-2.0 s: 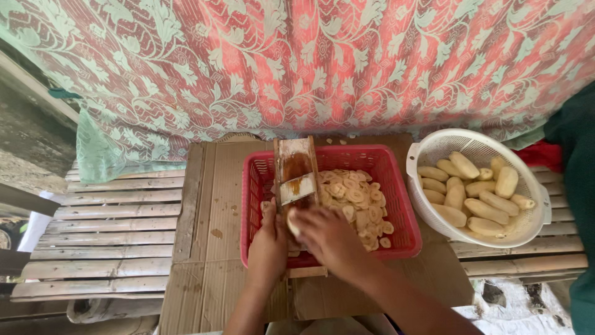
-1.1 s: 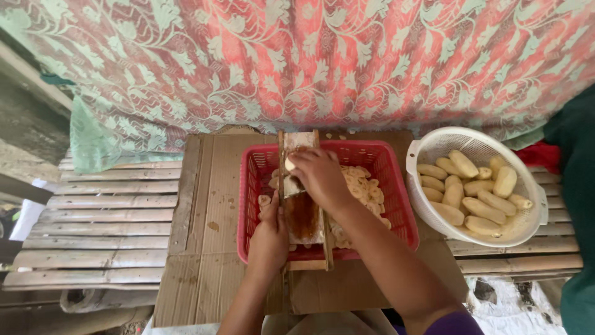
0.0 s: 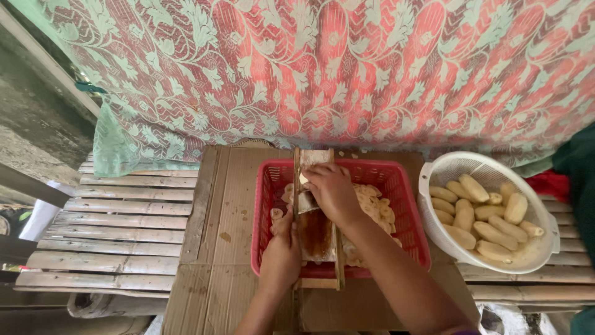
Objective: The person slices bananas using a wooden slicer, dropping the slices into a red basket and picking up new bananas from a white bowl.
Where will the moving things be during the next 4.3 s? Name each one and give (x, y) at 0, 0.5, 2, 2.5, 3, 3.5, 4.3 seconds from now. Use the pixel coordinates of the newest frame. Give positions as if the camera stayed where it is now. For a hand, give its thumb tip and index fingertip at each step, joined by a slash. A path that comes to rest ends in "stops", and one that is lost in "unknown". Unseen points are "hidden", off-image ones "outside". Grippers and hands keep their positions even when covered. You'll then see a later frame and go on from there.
short peeled banana piece: (305, 178) (308, 180) (305, 199) (311, 224) (311, 216) (308, 194) (308, 199)
right hand: (308, 185)/(303, 170) (311, 187)/(306, 174) (309, 207)/(304, 197) (315, 237)/(309, 221) (313, 223)/(312, 210) (307, 200)/(310, 185) (306, 205)/(309, 193)

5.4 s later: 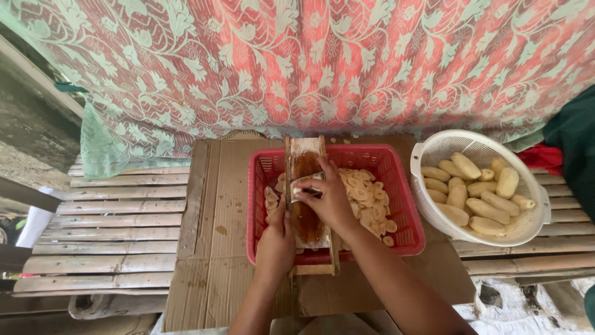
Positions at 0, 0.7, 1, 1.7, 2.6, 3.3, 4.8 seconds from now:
wooden slicer: (310, 203) (309, 202) (311, 204) (310, 204) (291, 198) (288, 188) (300, 199)
short peeled banana piece: (297, 191) (297, 189) (303, 211) hidden hidden hidden hidden
peeled banana: (466, 166) (466, 166) (466, 166) (466, 166) (466, 166) (466, 166) (284, 178)
left hand: (287, 214)/(282, 196) (287, 213)/(282, 198) (289, 214)/(283, 196) (288, 215)/(284, 196) (269, 209)/(270, 194) (265, 199)/(265, 184) (283, 215)/(272, 194)
right hand: (296, 195)/(297, 185) (298, 196)/(296, 185) (304, 213)/(301, 204) (301, 212)/(301, 206) (334, 122)/(332, 118) (331, 206)/(329, 191) (284, 185)/(286, 173)

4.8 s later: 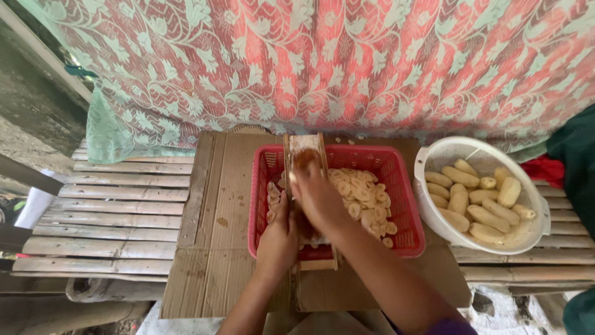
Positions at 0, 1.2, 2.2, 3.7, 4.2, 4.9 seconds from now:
peeled banana: (295, 179) (299, 170) (299, 170) (303, 177) (303, 188) (301, 174)
right hand: (294, 185)/(296, 174) (296, 180)/(298, 167) (297, 175)/(297, 163) (299, 189)/(297, 170) (301, 205)/(298, 179) (301, 186)/(297, 166)

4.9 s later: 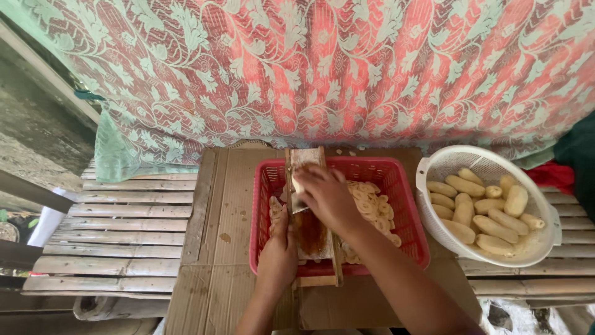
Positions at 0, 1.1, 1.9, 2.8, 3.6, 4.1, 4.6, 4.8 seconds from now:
wooden slicer: (311, 214) (313, 214) (312, 213) (294, 211) (264, 187) (301, 216) (304, 213) (306, 212)
peeled banana: (298, 183) (299, 181) (307, 241) (286, 167) (258, 138) (292, 175) (297, 236) (294, 184)
left hand: (289, 227)/(282, 207) (290, 228)/(283, 206) (292, 229)/(285, 212) (275, 217)/(270, 200) (237, 198)/(233, 181) (283, 230)/(272, 203) (284, 226)/(276, 207) (284, 229)/(279, 209)
right hand: (299, 195)/(296, 175) (299, 194)/(295, 173) (307, 252)/(298, 231) (310, 169)/(306, 154) (313, 194)/(310, 191) (313, 178)/(306, 163) (300, 250)/(292, 225) (299, 199)/(292, 183)

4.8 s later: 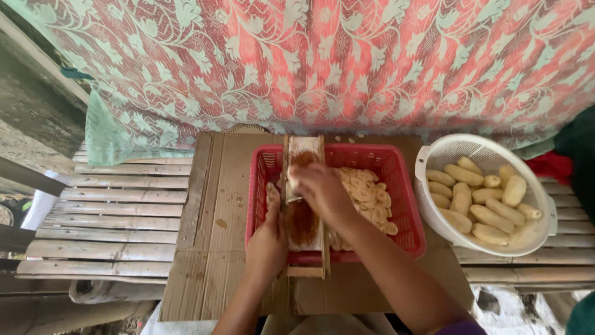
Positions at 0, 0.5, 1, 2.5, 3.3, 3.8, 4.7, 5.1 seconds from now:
peeled banana: (293, 175) (293, 190) (293, 192) (298, 234) (295, 173) (294, 170) (296, 185) (295, 196)
right hand: (298, 190)/(291, 173) (296, 201)/(290, 187) (299, 208)/(292, 191) (299, 245)/(293, 227) (297, 181)/(294, 168) (294, 178)/(290, 165) (296, 193)/(293, 179) (294, 206)/(292, 193)

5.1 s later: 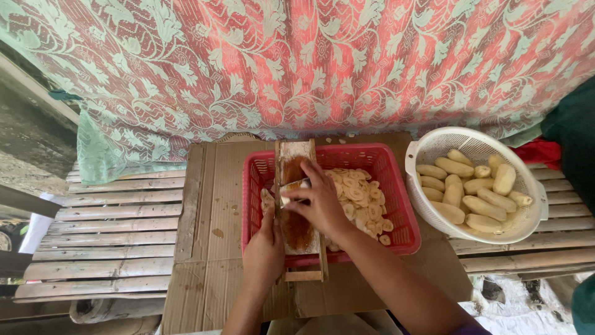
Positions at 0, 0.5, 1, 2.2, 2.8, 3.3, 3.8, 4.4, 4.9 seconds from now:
wooden slicer: (298, 207) (300, 209) (299, 208) (301, 210) (299, 207) (300, 207) (303, 209) (294, 218) (251, 175)
peeled banana: (285, 198) (291, 223) (288, 217) (291, 206) (288, 203) (288, 194) (292, 194) hidden hidden
left hand: (276, 225)/(270, 207) (278, 223)/(271, 206) (277, 222)/(270, 206) (278, 223)/(272, 207) (276, 221)/(271, 205) (278, 223)/(271, 206) (279, 225)/(273, 207) (275, 229)/(269, 207) (229, 184)/(245, 173)
right hand: (286, 208)/(283, 196) (293, 233)/(288, 222) (288, 225)/(285, 211) (293, 206)/(289, 198) (288, 206)/(288, 198) (289, 195)/(289, 187) (291, 197)/(291, 189) (290, 153)/(292, 138) (341, 124)/(340, 117)

